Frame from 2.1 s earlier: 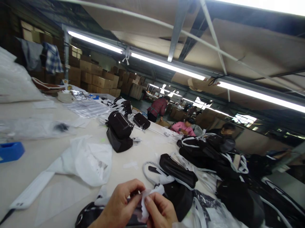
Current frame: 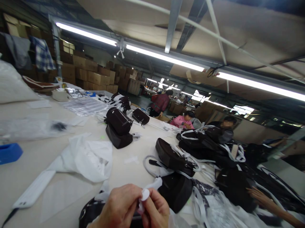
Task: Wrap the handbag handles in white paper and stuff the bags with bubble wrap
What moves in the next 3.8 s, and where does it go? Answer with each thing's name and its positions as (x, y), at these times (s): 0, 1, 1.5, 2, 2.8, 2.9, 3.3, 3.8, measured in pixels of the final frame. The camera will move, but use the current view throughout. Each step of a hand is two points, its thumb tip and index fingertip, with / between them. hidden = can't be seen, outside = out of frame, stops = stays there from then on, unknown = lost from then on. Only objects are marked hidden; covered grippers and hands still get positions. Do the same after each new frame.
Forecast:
black handbag with paper-wrapped handles: (101, 214) (102, 215) (119, 213) (127, 204) (123, 184) (122, 187) (126, 192) (126, 192)
small white paper sheet: (144, 194) (150, 186) (160, 202) (139, 154) (123, 164) stops
left hand: (136, 198)/(145, 201) (147, 199)/(153, 188) (159, 211)/(147, 197) (144, 155)/(139, 159) (159, 209)/(170, 197) outside/(163, 209) (150, 226)/(159, 212) outside/(160, 215)
right hand: (143, 191)/(140, 204) (160, 181)/(155, 184) unknown

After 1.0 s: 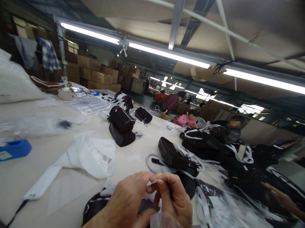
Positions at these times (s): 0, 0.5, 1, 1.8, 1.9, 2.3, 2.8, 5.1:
black handbag with paper-wrapped handles: (105, 210) (122, 209) (130, 201) (126, 181) (125, 184) (129, 189) (129, 189) (137, 186)
small white paper sheet: (152, 184) (162, 200) (142, 152) (126, 162) stops
left hand: (149, 197)/(155, 187) (162, 209)/(150, 195) (147, 153)/(142, 157) (162, 208)/(173, 196) outside/(166, 207) (152, 223)/(161, 210) (154, 226)/(163, 213) (161, 209)/(164, 217)

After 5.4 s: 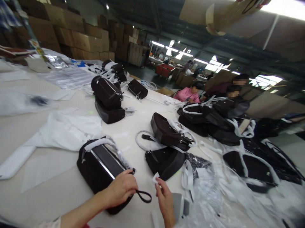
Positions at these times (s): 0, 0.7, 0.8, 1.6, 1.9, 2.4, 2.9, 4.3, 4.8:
black handbag with paper-wrapped handles: (104, 173) (94, 175) (93, 176) (94, 179) (93, 178) (94, 175) (94, 174) (94, 179) (95, 176)
white paper sleeve: (156, 178) (156, 215) (152, 211) (143, 204) (149, 216) (153, 225) outside outside outside
left hand: (135, 191)/(135, 195) (130, 197)/(130, 206) (126, 198)/(127, 208) (130, 207)/(129, 214) (128, 203)/(131, 212) (128, 208)/(136, 216) (129, 205)/(137, 209) (124, 209)/(132, 204) (135, 212)/(142, 217)
right hand: (155, 183)/(155, 183) (150, 217)/(159, 205) (150, 214)/(154, 213) (144, 206)/(141, 208) (151, 221)/(150, 210) (152, 227)/outside outside (143, 225)/(139, 225) (147, 225)/(143, 226)

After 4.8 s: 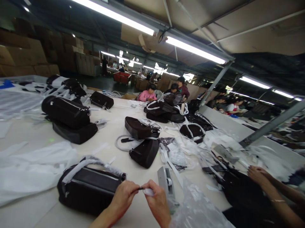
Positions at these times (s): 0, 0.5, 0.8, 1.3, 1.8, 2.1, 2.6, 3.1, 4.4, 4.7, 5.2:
white paper sleeve: (148, 192) (153, 196) (153, 200) (150, 202) (150, 202) (151, 197) (150, 195) (145, 194) (130, 190) (139, 193) (139, 187)
left hand: (136, 192)/(141, 193) (136, 192)/(140, 197) (136, 193)/(140, 196) (137, 192)/(139, 200) (137, 193)/(138, 201) (137, 194)/(138, 201) (138, 194)/(138, 202) (138, 197)/(138, 205) (127, 192)/(130, 196) (126, 189)/(130, 193) (123, 200)/(131, 185)
right hand: (146, 190)/(143, 193) (155, 204)/(151, 195) (155, 204)/(150, 196) (151, 193)/(148, 197) (152, 199)/(152, 185) (156, 195)/(156, 182) (153, 193)/(151, 183) (145, 196)/(141, 186) (133, 192)/(129, 172) unknown

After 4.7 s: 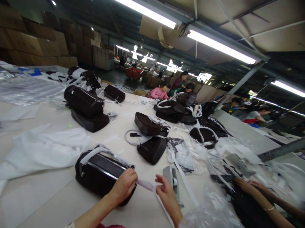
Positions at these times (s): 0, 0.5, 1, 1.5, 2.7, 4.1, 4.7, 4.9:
black handbag with paper-wrapped handles: (104, 174) (106, 177) (108, 176) (108, 176) (110, 176) (108, 175) stops
white paper sleeve: (146, 185) (147, 180) (149, 177) (147, 183) (148, 176) (148, 179) (140, 179) (140, 180)
left hand: (135, 179)/(137, 184) (132, 189)/(140, 176) (136, 180)/(141, 178) (134, 182)/(139, 171) (139, 175)/(139, 177) (137, 182)/(138, 183) (137, 181)/(140, 182) (138, 181)/(140, 181)

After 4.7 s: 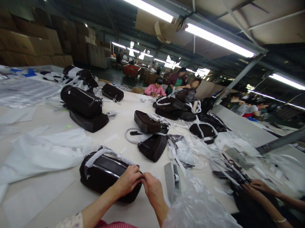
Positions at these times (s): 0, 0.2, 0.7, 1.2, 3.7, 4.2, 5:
black handbag with paper-wrapped handles: (110, 175) (110, 174) (109, 175) (108, 174) (114, 168) (112, 170) (112, 171)
white paper sleeve: (142, 177) (142, 178) (149, 173) (147, 169) (149, 160) stops
left hand: (140, 179)/(143, 179) (140, 179)/(142, 179) (140, 178)/(140, 179) (137, 171)/(139, 174) (140, 162)/(141, 165) stops
right hand: (144, 179)/(143, 180) (144, 181)/(142, 179) (146, 178)/(142, 181) (143, 177)/(143, 173) (170, 198)/(172, 209) (141, 164)/(140, 168) (141, 164)/(140, 170)

